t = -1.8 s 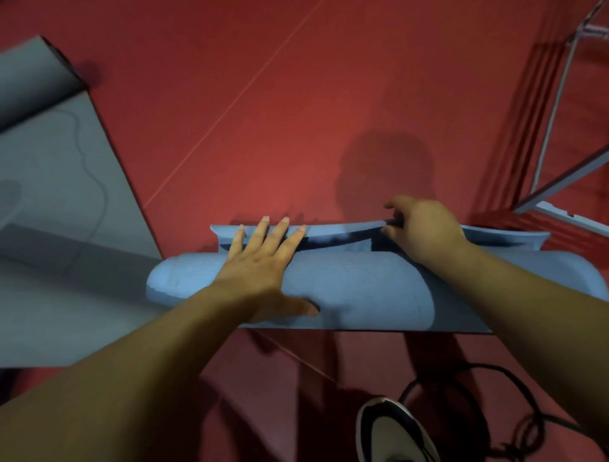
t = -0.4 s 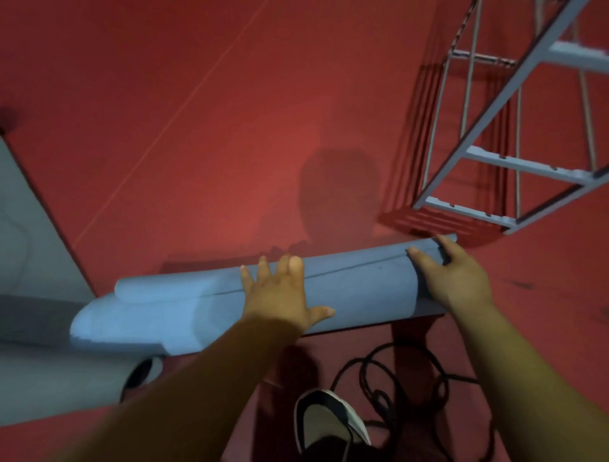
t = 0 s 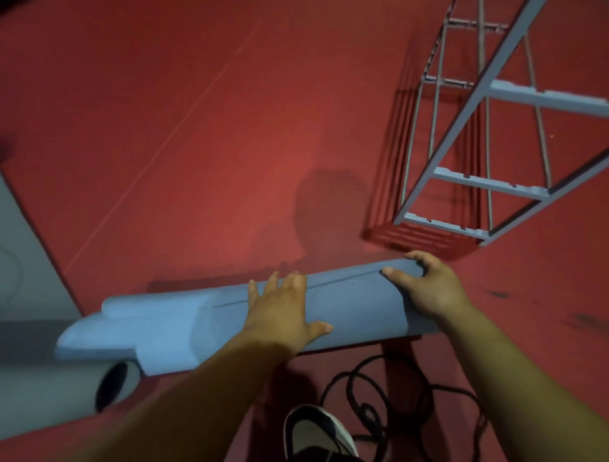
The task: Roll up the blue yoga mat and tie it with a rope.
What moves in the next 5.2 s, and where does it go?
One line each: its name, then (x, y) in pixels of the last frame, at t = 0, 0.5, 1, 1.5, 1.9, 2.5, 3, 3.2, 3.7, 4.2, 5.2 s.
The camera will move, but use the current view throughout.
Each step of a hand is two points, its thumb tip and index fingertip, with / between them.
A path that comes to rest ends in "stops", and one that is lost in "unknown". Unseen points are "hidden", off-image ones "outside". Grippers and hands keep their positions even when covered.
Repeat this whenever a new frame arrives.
blue yoga mat: (257, 319) (41, 132) hidden hidden hidden hidden hidden hidden hidden (331, 160) (379, 264)
black rope loop: (455, 419) hidden hidden hidden hidden hidden hidden hidden hidden hidden (465, 435)
left hand: (332, 323)/(304, 276) (71, 110)/(54, 96) unknown

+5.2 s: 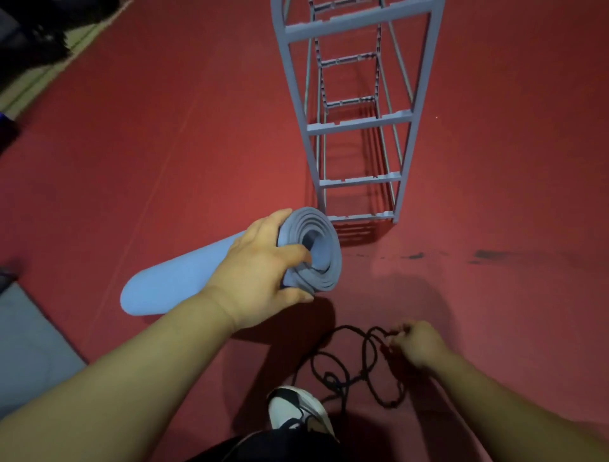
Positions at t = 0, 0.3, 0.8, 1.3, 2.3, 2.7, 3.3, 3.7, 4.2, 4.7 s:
blue yoga mat: (224, 265) (226, 213) (5, 331) outside outside outside outside outside (0, 311) (48, 287)
black rope loop: (385, 367) (349, 273) (35, 153) outside outside outside outside (2, 224) (21, 213) (107, 274)
left hand: (312, 300)/(310, 260) (221, 271)/(214, 224) outside unknown
right hand: (389, 345)/(391, 340) (335, 266)/(334, 262) outside outside outside outside outside outside outside outside/(15, 255)

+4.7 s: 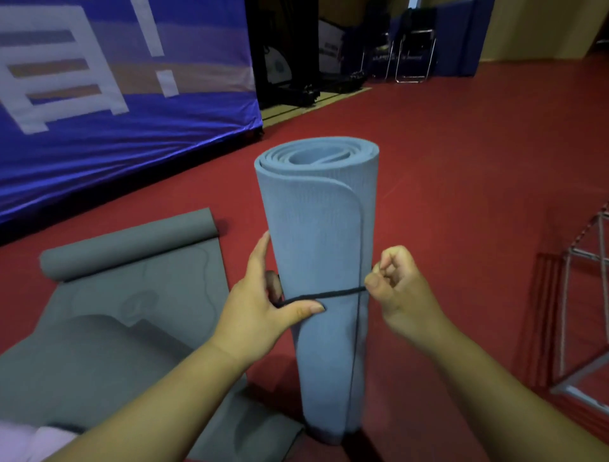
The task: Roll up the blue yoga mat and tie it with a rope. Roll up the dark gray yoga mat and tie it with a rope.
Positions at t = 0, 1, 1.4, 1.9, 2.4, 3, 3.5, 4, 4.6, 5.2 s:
blue yoga mat: (324, 291) (334, 276) (354, 278) (356, 321) (368, 310) stops
black rope loop: (328, 294) (334, 306) (353, 259) (341, 260) (342, 266) stops
dark gray yoga mat: (119, 324) (119, 324) (119, 324) (119, 324) (119, 324) (152, 346) (134, 316) (155, 377) (172, 412) (182, 424)
left hand: (321, 310)/(271, 226) (331, 319)/(292, 249) (358, 284)/(321, 251) (344, 370)/(318, 342) (207, 379)/(183, 328) (138, 410)/(123, 369) (39, 433)/(5, 358) outside outside outside
right hand: (361, 273)/(380, 270) (360, 311)/(373, 277) (387, 286)/(396, 258) (400, 394)/(410, 363) (273, 397)/(272, 364) (195, 422)/(217, 387) (152, 406)/(111, 379) outside outside outside

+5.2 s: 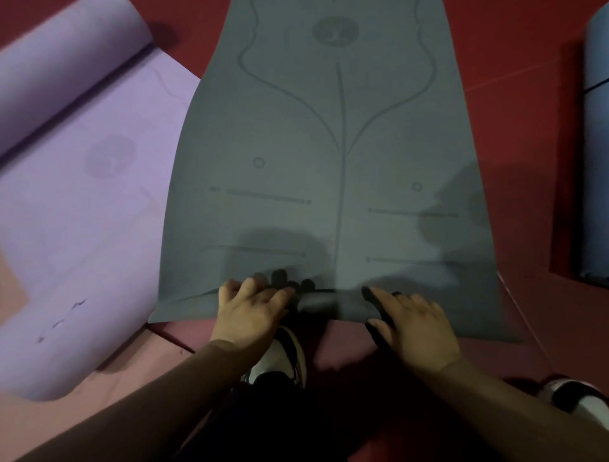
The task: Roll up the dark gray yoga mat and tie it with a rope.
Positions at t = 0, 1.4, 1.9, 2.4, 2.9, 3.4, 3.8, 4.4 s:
dark gray yoga mat: (338, 167) (359, 188) (359, 187) (360, 184) (360, 185) (359, 182) stops
left hand: (286, 314)/(287, 291) (315, 315)/(310, 287) (310, 338)/(315, 323) (310, 322)/(319, 302) (292, 332)/(304, 312) (296, 319)/(301, 303) (296, 312)/(311, 293) (283, 315)/(288, 291)
right hand: (372, 320)/(377, 292) (395, 332)/(417, 313) (395, 330)/(403, 305) (409, 340)/(406, 308) (408, 330)/(400, 304) (403, 318)/(394, 299) (409, 330)/(403, 298) (407, 323)/(400, 288)

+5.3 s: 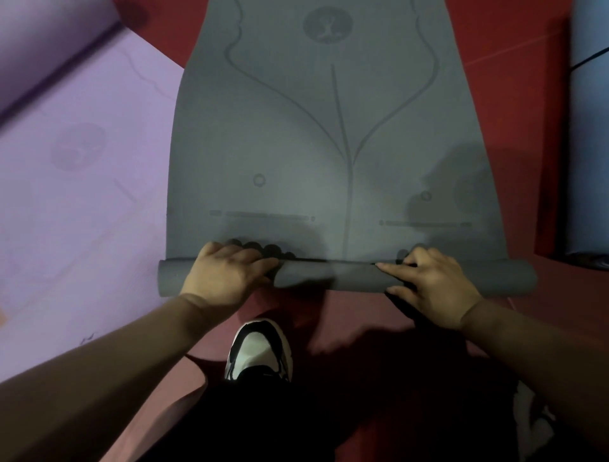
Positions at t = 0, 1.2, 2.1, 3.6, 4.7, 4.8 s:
dark gray yoga mat: (343, 152) (341, 145) (341, 139) (339, 133) (337, 122) (336, 120)
left hand: (266, 281)/(268, 263) (262, 271)/(273, 251) (262, 263)/(278, 230) (264, 245)/(271, 218) (262, 249)/(269, 218) (259, 247)/(270, 215)
right hand: (389, 290)/(382, 264) (397, 288)/(391, 253) (393, 271)/(394, 244) (383, 253)/(387, 229) (382, 243)/(381, 214) (382, 244)/(382, 213)

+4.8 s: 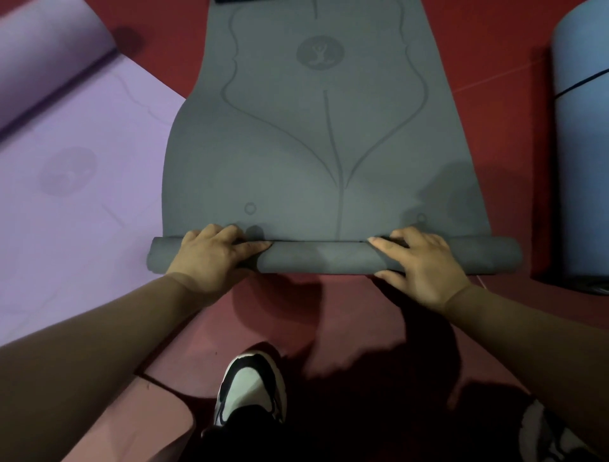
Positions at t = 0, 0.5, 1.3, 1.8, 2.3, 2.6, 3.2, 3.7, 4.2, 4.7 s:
dark gray yoga mat: (329, 148) (330, 139) (350, 172) (352, 188) (352, 186) (352, 185) (351, 176) (352, 172) (350, 167) (351, 163)
left hand: (252, 275)/(263, 242) (251, 262)/(264, 232) (261, 323)/(285, 283) (262, 331)/(284, 295) (263, 320)/(273, 292) (264, 313)/(274, 285) (268, 309)/(275, 273) (269, 310)/(272, 275) (271, 300)/(276, 257) (276, 287)/(283, 245)
right hand: (378, 271)/(377, 239) (380, 261)/(376, 238) (402, 324)/(384, 287) (386, 343)/(379, 306) (384, 331)/(377, 296) (384, 328)/(381, 295) (391, 324)/(390, 287) (390, 312)/(385, 276) (385, 305)/(389, 270) (385, 301)/(393, 265)

